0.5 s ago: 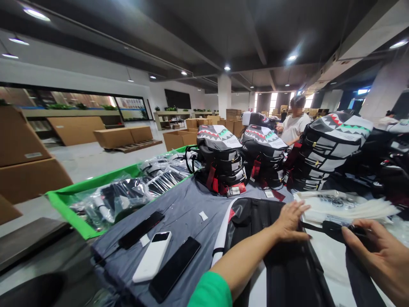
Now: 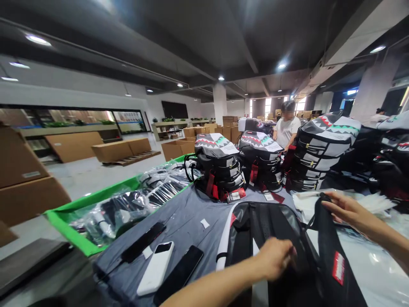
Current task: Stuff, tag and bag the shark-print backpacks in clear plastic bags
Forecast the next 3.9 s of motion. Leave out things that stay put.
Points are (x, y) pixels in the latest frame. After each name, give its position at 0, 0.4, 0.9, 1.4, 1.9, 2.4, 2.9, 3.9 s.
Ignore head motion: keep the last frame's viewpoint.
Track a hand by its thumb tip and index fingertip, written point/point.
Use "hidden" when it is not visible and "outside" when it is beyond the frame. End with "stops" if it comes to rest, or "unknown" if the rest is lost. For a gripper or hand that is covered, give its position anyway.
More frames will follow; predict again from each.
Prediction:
black and white backpack: (281, 260) (270, 255) (268, 252) (274, 286) (272, 267) (278, 260) (276, 268) (270, 254)

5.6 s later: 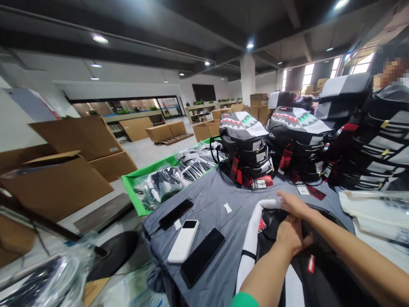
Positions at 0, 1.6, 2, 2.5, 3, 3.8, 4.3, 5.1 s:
black and white backpack: (300, 264) (320, 305) (320, 294) outside outside (322, 299) (323, 297) hidden
left hand: (309, 234)/(302, 215) outside/(325, 289) (322, 306)/(314, 263) outside outside/(323, 264) outside/(322, 259) outside/(321, 258) unknown
right hand: (283, 205)/(282, 198) outside outside (329, 284)/(323, 255) (378, 268)/(371, 264) (392, 284)/(408, 294) outside unknown

